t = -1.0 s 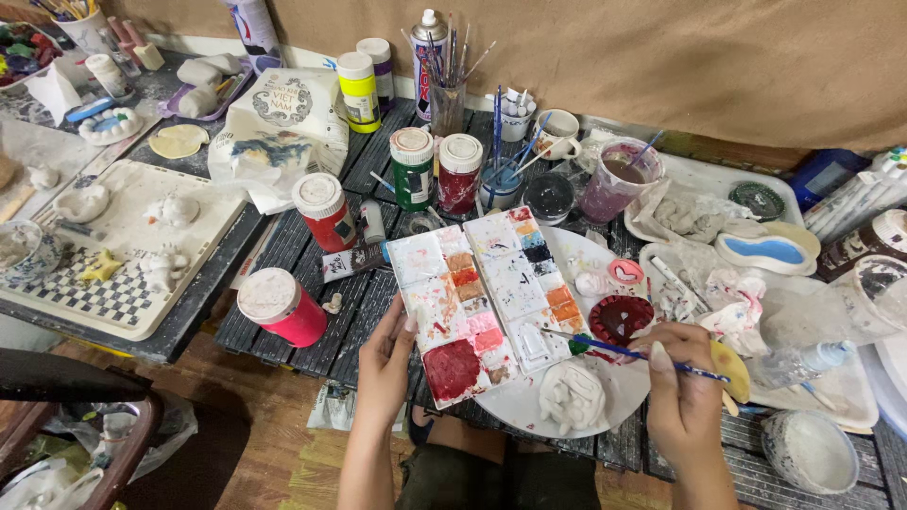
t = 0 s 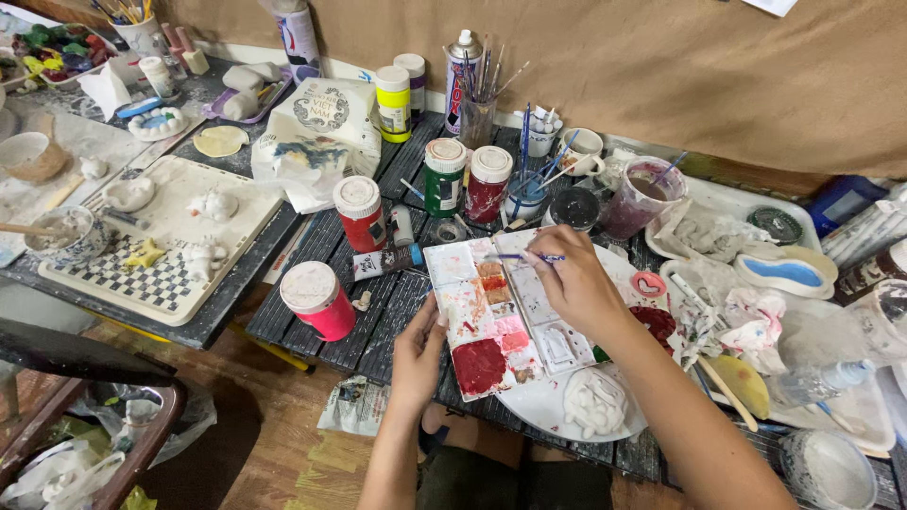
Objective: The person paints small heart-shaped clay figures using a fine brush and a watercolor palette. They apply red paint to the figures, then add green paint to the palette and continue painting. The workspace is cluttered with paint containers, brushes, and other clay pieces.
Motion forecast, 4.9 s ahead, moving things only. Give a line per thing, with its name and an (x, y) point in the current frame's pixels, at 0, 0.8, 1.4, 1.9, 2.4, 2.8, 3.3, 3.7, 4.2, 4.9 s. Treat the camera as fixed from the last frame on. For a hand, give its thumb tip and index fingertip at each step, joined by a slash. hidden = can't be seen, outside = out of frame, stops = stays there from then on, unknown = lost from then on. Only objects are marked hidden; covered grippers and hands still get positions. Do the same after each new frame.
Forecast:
blue fine paintbrush: (522, 256) (566, 243) (733, 359) (693, 387) (680, 378) (683, 382) (699, 388) (689, 391) (708, 393) (708, 404)
left hand: (444, 317)/(437, 293) (444, 320)/(437, 295) (437, 319)/(434, 296) (440, 319)/(435, 297) (440, 318)/(434, 297) (439, 318)/(433, 297) (439, 319)/(435, 296) (440, 318)/(436, 297) (436, 318)/(433, 299) (424, 333)/(424, 321)
right hand: (532, 259)/(533, 253) (579, 233)/(577, 246) (778, 362)/(763, 364) (701, 390)/(695, 384) (697, 381)/(695, 372) (695, 382)/(690, 379) (701, 390)/(697, 382) (700, 398)/(692, 383) (710, 393)/(706, 390) (722, 406)/(711, 400)

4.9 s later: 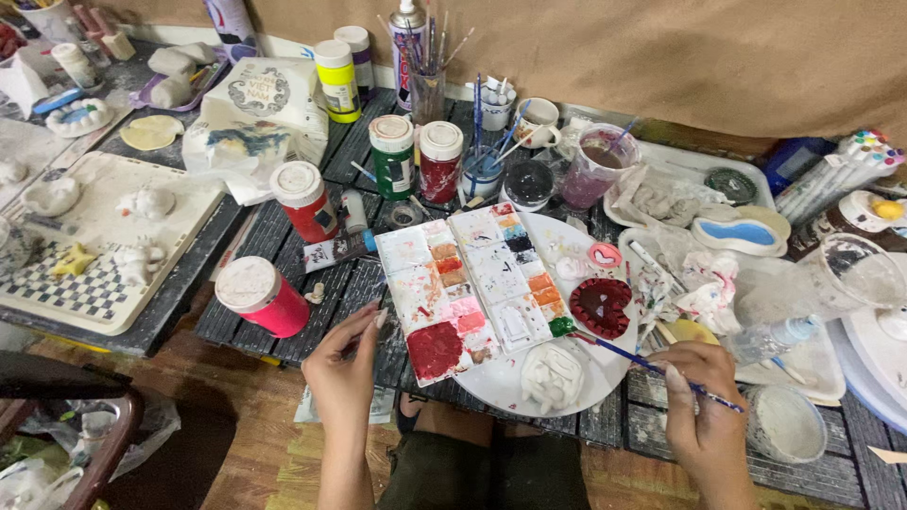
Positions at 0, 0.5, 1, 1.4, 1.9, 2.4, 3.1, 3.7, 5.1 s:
blue fine paintbrush: (656, 370) (656, 372) (660, 377) (648, 385) (648, 381) (661, 378) (634, 362) (639, 361) (652, 373)
left hand: (374, 324)/(374, 312) (383, 325)/(386, 313) (390, 304)/(394, 292) (401, 306)/(408, 291) (396, 309)/(400, 294) (378, 314)/(381, 302) (385, 307)/(373, 292) (386, 310)/(382, 298) (396, 320)/(393, 300)
right hand: (670, 371)/(659, 365) (669, 371)/(658, 367) (676, 382)/(670, 378) (668, 389)/(662, 389) (663, 386)/(657, 382) (682, 383)/(679, 383) (648, 364)/(646, 360) (648, 364)/(646, 359) (657, 373)/(651, 370)

